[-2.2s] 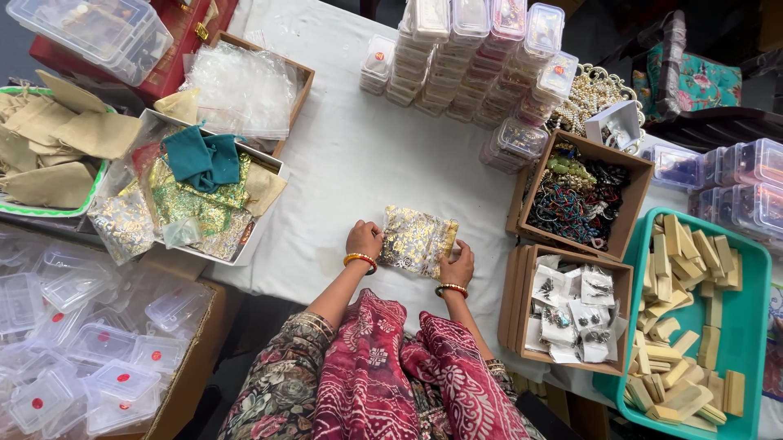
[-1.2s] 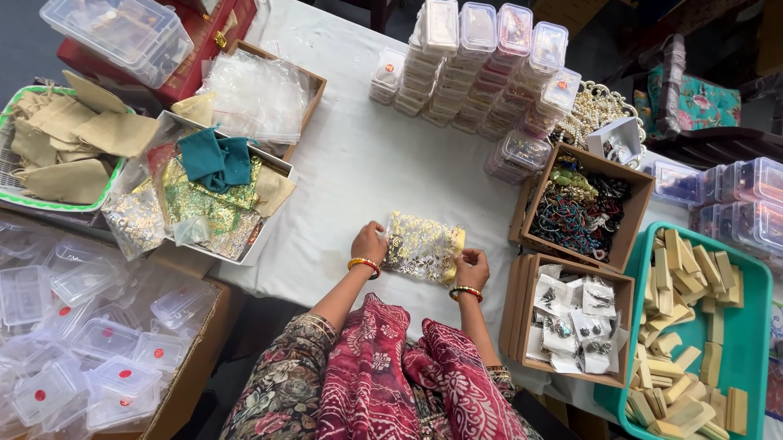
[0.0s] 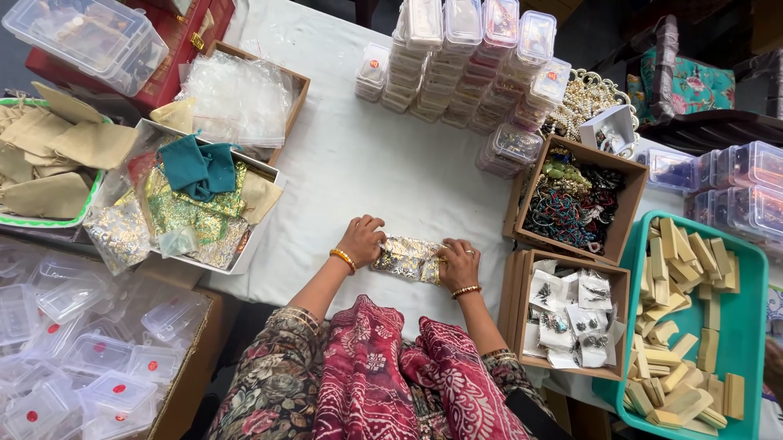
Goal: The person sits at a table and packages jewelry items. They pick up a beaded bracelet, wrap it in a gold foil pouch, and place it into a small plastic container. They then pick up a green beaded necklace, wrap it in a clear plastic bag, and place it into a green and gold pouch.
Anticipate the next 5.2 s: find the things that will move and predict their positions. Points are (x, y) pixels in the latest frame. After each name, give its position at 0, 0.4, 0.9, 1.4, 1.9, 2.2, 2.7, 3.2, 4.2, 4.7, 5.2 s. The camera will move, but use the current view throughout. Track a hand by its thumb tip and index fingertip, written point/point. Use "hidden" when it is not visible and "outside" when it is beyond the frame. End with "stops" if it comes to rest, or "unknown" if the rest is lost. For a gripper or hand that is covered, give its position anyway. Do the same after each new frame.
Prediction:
gold foil pouch: (409, 259) (415, 258) (393, 255) (385, 253) (388, 255) (383, 256) (383, 256) (380, 257) (383, 264) (381, 262) (391, 254)
left hand: (377, 244)/(382, 243) (391, 251)/(400, 247) (384, 244)/(395, 238) (368, 240)/(370, 229) (386, 249)/(381, 244) (383, 237)/(377, 246) (372, 237)/(367, 244) (370, 237)/(363, 244) (375, 246)/(372, 251) (371, 240)/(370, 238) (384, 238)/(383, 245)
right hand: (446, 263)/(438, 257) (433, 256)/(446, 242) (399, 249)/(406, 246) (409, 248)/(410, 239) (399, 256)/(396, 232) (390, 256)/(392, 238) (386, 255)/(404, 229) (380, 256)/(388, 248) (382, 257)/(385, 242) (387, 260)/(387, 243) (393, 248)/(394, 236)

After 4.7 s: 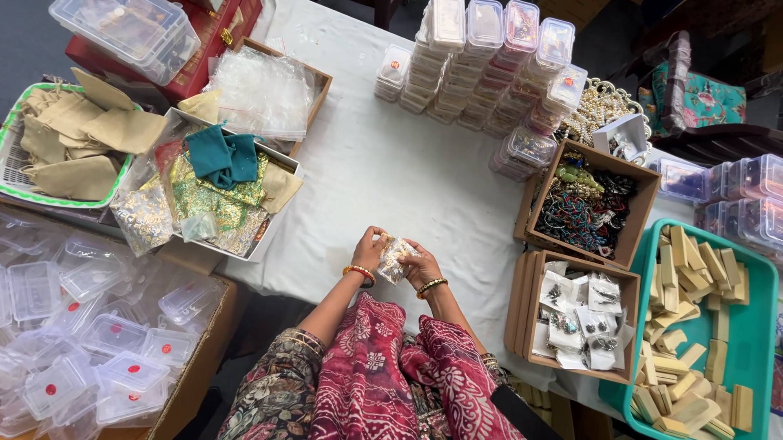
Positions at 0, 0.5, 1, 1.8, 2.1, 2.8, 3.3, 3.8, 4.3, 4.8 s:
gold foil pouch: (394, 258) (404, 251) (407, 237) (417, 241) (411, 243) (405, 236) (412, 243) (461, 258) (431, 239) (425, 242)
small clear plastic container: (188, 301) (188, 301) (188, 301) (188, 301) (188, 301) (202, 303) (155, 294) (413, 235) (434, 234) (425, 240)
left hand: (385, 236)/(385, 234) (398, 234)/(397, 241) (406, 246)/(406, 225) (415, 239)/(416, 215) (409, 246)/(405, 235) (188, 289)/(170, 275) (135, 285)/(130, 286) (408, 216)/(410, 216) (420, 223)/(423, 216) (395, 236)/(412, 225)
right hand: (401, 256)/(402, 239) (407, 244)/(408, 232) (430, 230)/(433, 224) (426, 244)/(423, 225) (411, 253)/(415, 236) (407, 234)/(407, 224) (416, 241)/(415, 233) (466, 260)/(471, 248) (433, 246)/(430, 243) (433, 269)/(430, 258)

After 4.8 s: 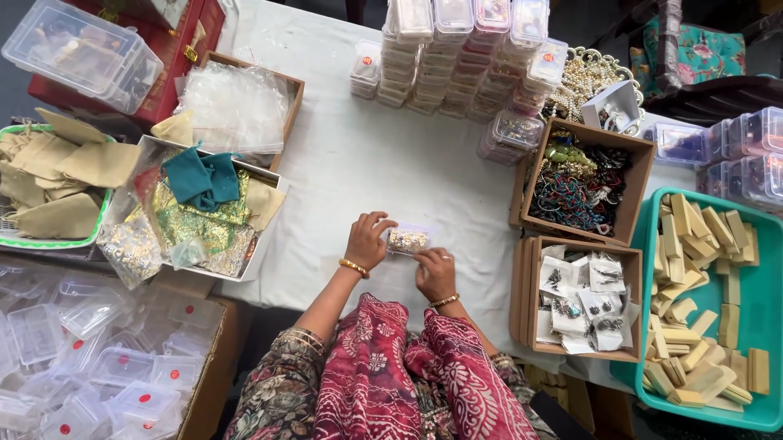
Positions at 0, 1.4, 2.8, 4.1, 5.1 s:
gold foil pouch: (407, 242) (424, 231) (529, 132) stops
small clear plastic container: (409, 240) (425, 231) (529, 134) stops
green beaded necklace: (568, 156) (568, 156) (568, 156) (578, 180) (426, 253)
left hand: (377, 238)/(393, 226) (411, 246)/(420, 212) (492, 262)/(504, 246) (419, 259)/(421, 249) (426, 250)/(434, 237)
right hand: (421, 268)/(416, 257) (461, 255)/(479, 241) (462, 257)/(476, 243) (615, 172)/(617, 165) (444, 250)/(436, 229)

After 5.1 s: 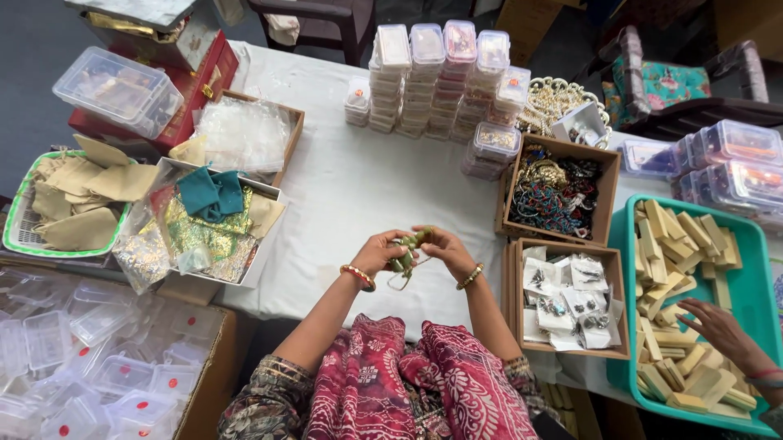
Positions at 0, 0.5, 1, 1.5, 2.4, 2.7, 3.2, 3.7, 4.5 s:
green beaded necklace: (406, 253) (365, 251) (364, 248) (362, 251) (365, 253) (366, 255) (382, 267) (378, 261) (368, 267)
left hand: (405, 247)/(413, 236) (359, 246)/(364, 238) (350, 243)/(348, 232) (365, 282)/(361, 253) (353, 271)/(355, 247) (356, 266)/(356, 249) (374, 259)/(383, 262) (377, 255)/(372, 249) (370, 266)/(369, 259)
right hand: (421, 246)/(414, 228) (421, 264)/(417, 263) (422, 230)/(424, 225) (376, 282)/(377, 262) (361, 277)/(367, 264) (367, 272)/(375, 272) (383, 274)/(383, 267) (397, 268)/(395, 264) (375, 247)/(361, 225)

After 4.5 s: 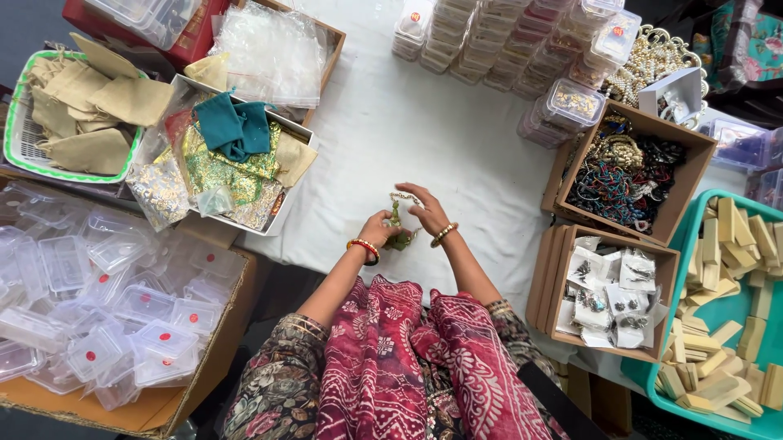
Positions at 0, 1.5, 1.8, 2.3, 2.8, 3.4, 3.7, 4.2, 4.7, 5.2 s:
green beaded necklace: (398, 229) (408, 222) (405, 229) (418, 226) (423, 228) (437, 234) (442, 232) (433, 228) (443, 232) (430, 228)
left hand: (400, 228)/(399, 220) (412, 223)/(409, 207) (409, 203)/(407, 190) (419, 226)/(431, 213) (420, 225)/(431, 211) (437, 231)/(448, 220) (447, 234)/(455, 219) (443, 232)/(449, 219) (446, 239)/(447, 218) (426, 216)/(424, 211)
right hand: (410, 212)/(398, 185) (415, 232)/(409, 220) (412, 241)/(408, 228) (423, 240)/(419, 225) (435, 240)/(435, 216) (487, 222)/(469, 200) (492, 228)/(447, 212) (472, 219)/(448, 210) (481, 220)/(447, 209) (455, 241)/(453, 205)

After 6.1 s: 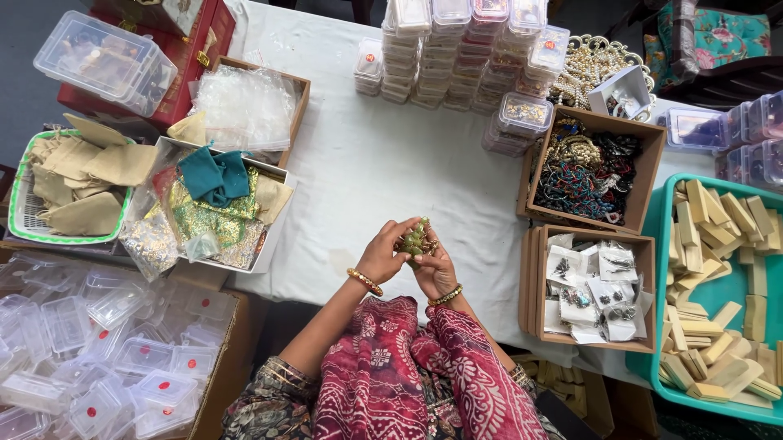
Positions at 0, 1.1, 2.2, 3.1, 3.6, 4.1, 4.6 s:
left hand: (409, 257)/(419, 218) (407, 241)/(407, 237) (387, 221)/(418, 231) (412, 225)/(422, 223) (427, 244)/(426, 221) (412, 245)/(407, 226) (415, 247)/(416, 226)
right hand: (416, 258)/(418, 222) (418, 243)/(431, 224) (417, 240)/(413, 232) (446, 228)/(433, 217) (438, 231)/(415, 219) (445, 227)/(419, 218) (444, 227)/(420, 216)

